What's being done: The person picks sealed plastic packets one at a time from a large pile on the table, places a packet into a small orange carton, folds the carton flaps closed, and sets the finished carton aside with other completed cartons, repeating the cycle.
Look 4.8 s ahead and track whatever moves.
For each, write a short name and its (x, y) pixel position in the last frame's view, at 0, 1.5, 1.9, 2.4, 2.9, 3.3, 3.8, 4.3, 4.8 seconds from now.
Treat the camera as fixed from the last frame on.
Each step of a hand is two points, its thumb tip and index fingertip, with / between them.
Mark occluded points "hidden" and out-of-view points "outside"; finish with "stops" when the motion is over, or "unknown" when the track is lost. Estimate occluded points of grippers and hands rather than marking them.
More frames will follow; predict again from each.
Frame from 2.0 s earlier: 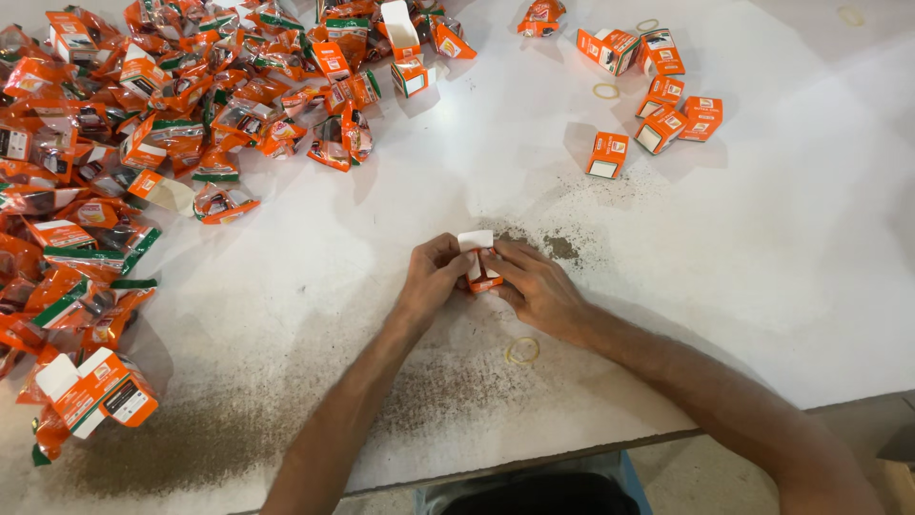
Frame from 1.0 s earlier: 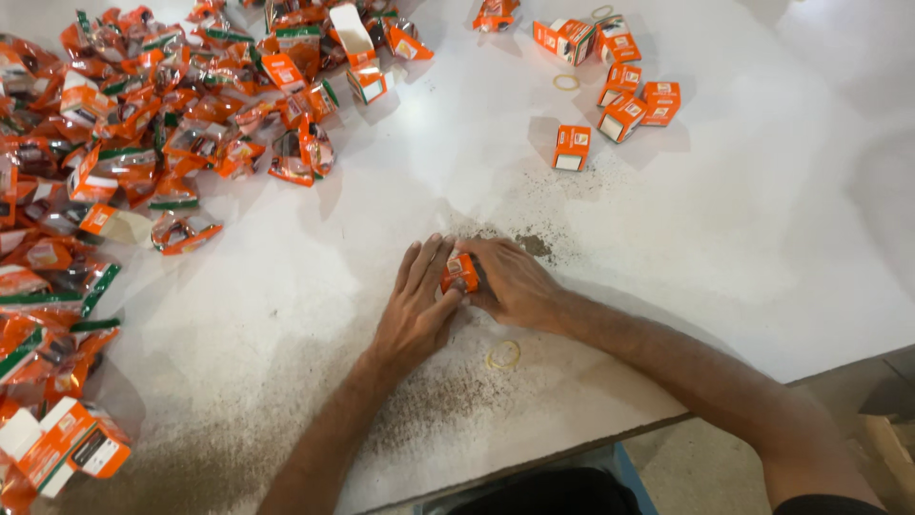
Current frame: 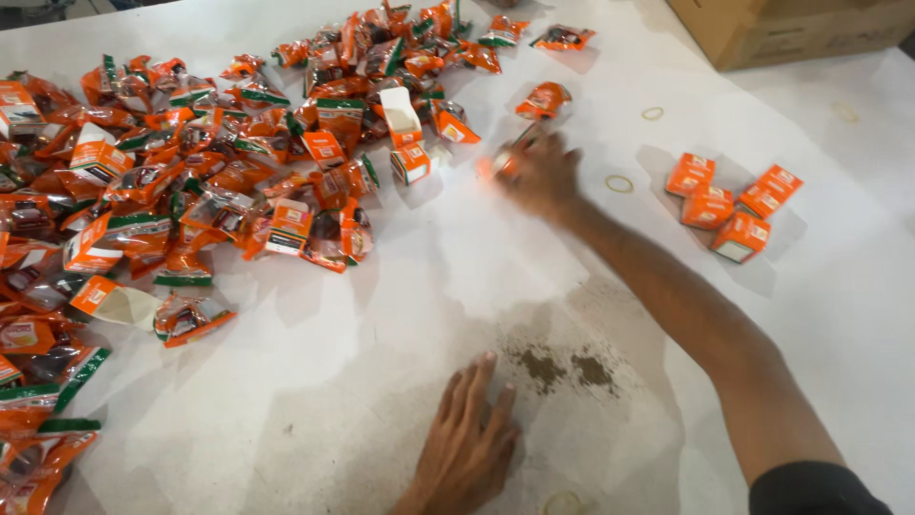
small orange carton: (532, 140) (438, 346) (471, 347) (481, 374) (483, 397) (485, 400) (477, 397) (466, 391) (470, 400)
small orange carton: (503, 164) (388, 331) stops
orange and green plastic packet: hidden hidden hidden hidden (373, 424) (489, 428) (474, 394) (456, 382) hidden
left hand: (516, 435)/(510, 387) (521, 432)/(522, 408) (422, 395)/(405, 388) (332, 310)/(332, 270) (396, 413)/(348, 390) (496, 438)/(485, 408) (475, 393)/(466, 375) (464, 379)/(464, 374) (467, 381)/(470, 372)
right hand: (489, 179)/(503, 152) (409, 224)/(394, 205) (471, 358)/(474, 311) (498, 361)/(474, 333) (480, 430)/(477, 372) (500, 420)/(496, 392) (486, 426)/(478, 378) (481, 419)/(470, 375) (478, 426)/(485, 393)

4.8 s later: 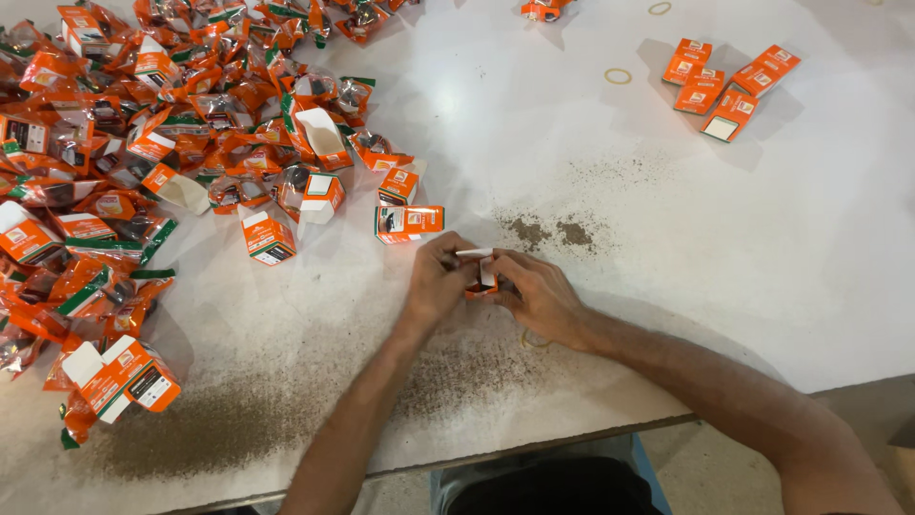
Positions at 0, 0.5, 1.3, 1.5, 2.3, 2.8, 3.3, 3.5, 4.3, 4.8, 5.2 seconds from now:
small orange carton: (479, 275) (484, 273) (559, 170) stops
small orange carton: (409, 222) (409, 222) (469, 209) (474, 212) (487, 250) (481, 254) (489, 257) (489, 262) (473, 257) (477, 259) (488, 267)
orange and green plastic packet: (377, 152) (377, 152) (377, 152) (377, 152) (367, 147) (360, 145) (487, 253) (491, 262) hidden hidden hidden
left hand: (477, 263)/(480, 255) (482, 287)/(481, 272) (439, 252)/(443, 237) (471, 244)/(455, 225) (367, 165)/(401, 127) (372, 150)/(345, 109) (499, 282)/(487, 242) (495, 285)/(483, 255) (475, 242)/(469, 237) (473, 253)/(472, 246) (485, 287)/(489, 258)
right hand: (486, 299)/(492, 269) (492, 296)/(496, 258) (479, 279)/(498, 204) (487, 280)/(484, 216) (487, 272)/(496, 216) (490, 286)/(497, 225) (497, 287)/(489, 236) (496, 282)/(485, 234) (492, 286)/(485, 236) (492, 282)/(484, 253) (497, 283)/(503, 238)

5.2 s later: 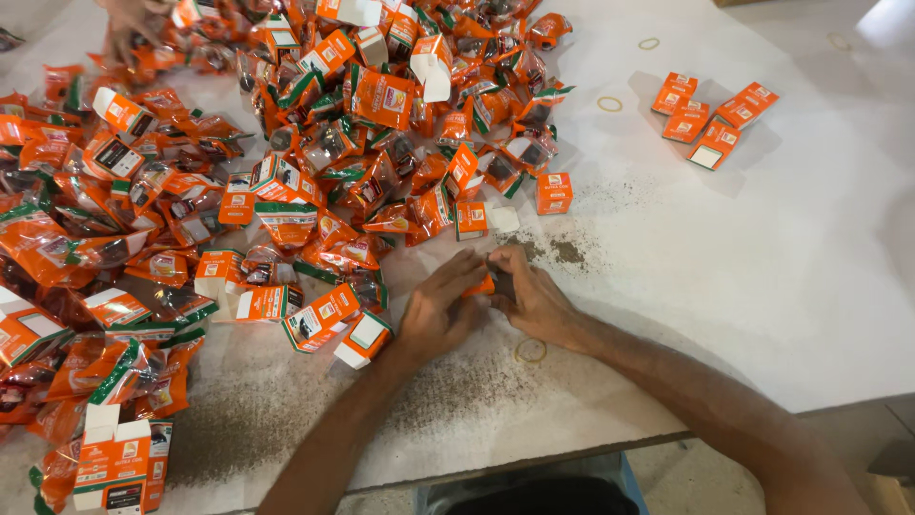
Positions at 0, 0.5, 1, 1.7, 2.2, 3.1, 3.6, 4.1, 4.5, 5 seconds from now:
small orange carton: (482, 283) (487, 279) (577, 186) (661, 153) stops
small orange carton: (470, 219) (470, 219) (470, 219) (508, 255) (504, 272) (490, 269) (488, 266) (486, 275) (494, 277) (496, 278)
orange and green plastic packet: hidden hidden hidden hidden (467, 277) (481, 272) (487, 269) hidden hidden hidden
left hand: (477, 303)/(483, 274) (490, 317)/(478, 300) (476, 270)/(474, 245) (436, 242)/(439, 191) (477, 292)/(455, 279) (487, 267)/(475, 242) (484, 262)/(468, 253) (476, 273)/(482, 263) (490, 303)/(492, 272) (491, 307)/(485, 293)
right hand: (489, 299)/(496, 255) (486, 302)/(488, 253) (565, 204)/(577, 167) (495, 282)/(507, 242) (497, 306)/(494, 259) (494, 306)/(493, 262) (495, 298)/(506, 244) (502, 303)/(491, 274) (496, 298)/(509, 268) (498, 301)/(501, 270)

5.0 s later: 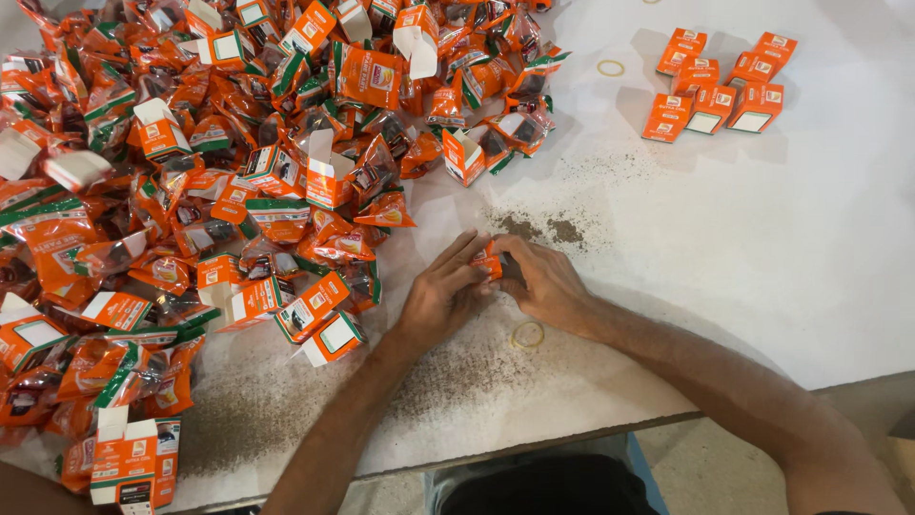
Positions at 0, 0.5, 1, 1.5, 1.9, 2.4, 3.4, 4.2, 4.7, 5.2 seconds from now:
small orange carton: (490, 262) (542, 190) (610, 143) stops
small orange carton: (333, 339) (325, 342) (443, 293) (461, 269) (473, 267) (471, 266) (472, 272) (473, 271) (550, 181) (573, 148)
small orange carton: (462, 156) (462, 156) (462, 156) (462, 156) (462, 156) (462, 156) (462, 156) (462, 156) (462, 156) (518, 227)
orange and green plastic packet: hidden (361, 282) (361, 282) (393, 281) (420, 276) (471, 270) hidden hidden hidden hidden
left hand: (489, 290)/(481, 277) (382, 345)/(336, 335) (471, 352)/(471, 312) (383, 299)/(386, 265) (426, 294)/(408, 273) (478, 290)/(469, 266) (456, 269)/(463, 251) (464, 285)/(462, 278) (463, 253)/(457, 226) (492, 195)/(491, 177)
right hand: (496, 284)/(497, 251) (527, 242)/(524, 210) (472, 349)/(452, 297) (484, 306)/(481, 238) (487, 292)/(482, 246) (487, 297)/(475, 250) (483, 293)/(478, 263) (484, 289)/(473, 265) (543, 223)/(538, 190) (510, 237)/(518, 191)

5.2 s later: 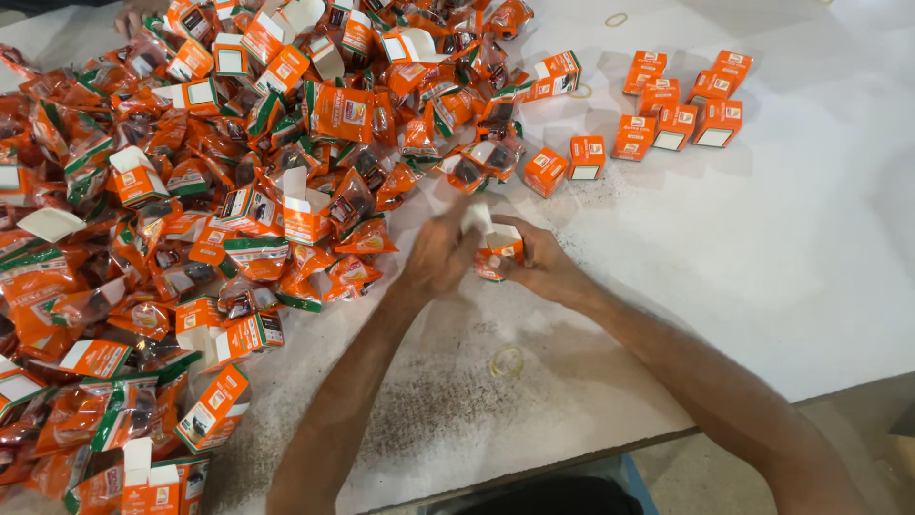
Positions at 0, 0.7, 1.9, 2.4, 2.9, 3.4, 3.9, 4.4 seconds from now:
small orange carton: (718, 123) (718, 123) (718, 123) (718, 123) (718, 123) (718, 123) (718, 123) (768, 122)
small orange carton: (675, 126) (675, 126) (675, 126) (675, 126) (675, 126) (675, 126) (675, 126) (721, 125)
small orange carton: (633, 137) (633, 137) (633, 137) (633, 137) (633, 137) (633, 137) (633, 137) (682, 121)
small orange carton: (586, 157) (586, 157) (586, 157) (586, 157) (586, 157) (586, 157) (586, 157) (649, 140)
small orange carton: (496, 250) (476, 257) (469, 274) (458, 275) (458, 279) (462, 286) (464, 283) (584, 162)
orange and green plastic packet: hidden (415, 246) (480, 276) (467, 275) hidden hidden hidden hidden
left hand: (470, 219)/(469, 202) (423, 261)/(406, 242) (476, 277)/(474, 270) (462, 261)/(450, 266) (454, 267)/(455, 266) (462, 299)/(458, 278) (453, 311)/(465, 287) (390, 294)/(365, 270)
right hand: (491, 259)/(497, 213) (477, 289)/(478, 247) (479, 309)/(470, 257) (477, 301)/(472, 253) (480, 303)/(466, 272) (476, 301)/(482, 265) (472, 307)/(460, 257) (561, 188)/(583, 134)

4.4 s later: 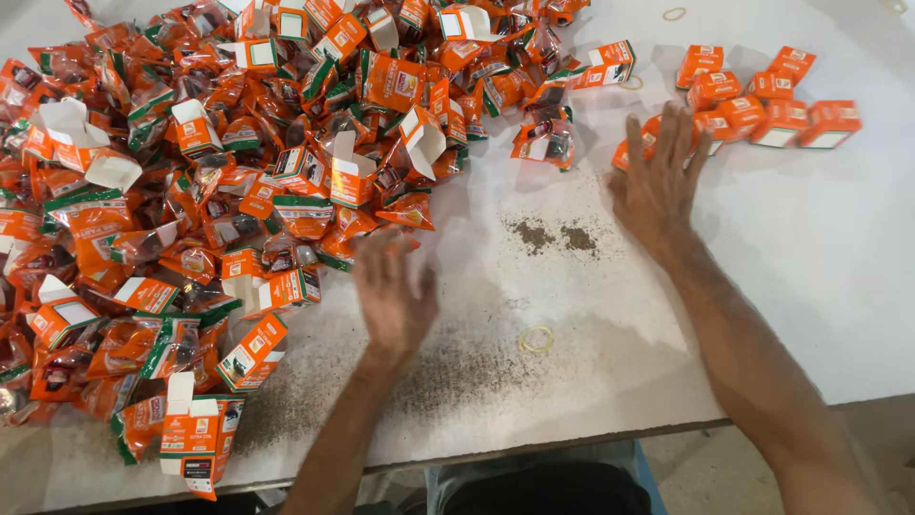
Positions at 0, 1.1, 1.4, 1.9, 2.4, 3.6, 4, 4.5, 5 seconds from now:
small orange carton: (829, 123) (851, 125) stops
small orange carton: (419, 143) (494, 255) (498, 262) (496, 259) (497, 255) (486, 266) (485, 271) (498, 273) (499, 279)
orange and green plastic packet: hidden (403, 260) (436, 269) (493, 262) (494, 256) (497, 274) hidden hidden hidden
left hand: (426, 264)/(406, 238) (417, 288)/(412, 253) (435, 280)/(428, 245) (495, 286)/(496, 251) (509, 277)/(497, 257) (484, 258)/(485, 239) (475, 266)/(484, 258) (490, 296)/(492, 267) (488, 303)/(501, 279)
right hand: (602, 178)/(631, 124) (501, 282)/(502, 227) (507, 293)/(505, 248) (501, 300)/(504, 260) (497, 286)/(501, 252) (503, 298)/(500, 247) (506, 302)/(491, 265) (503, 292)/(511, 255) (507, 301)/(492, 262)

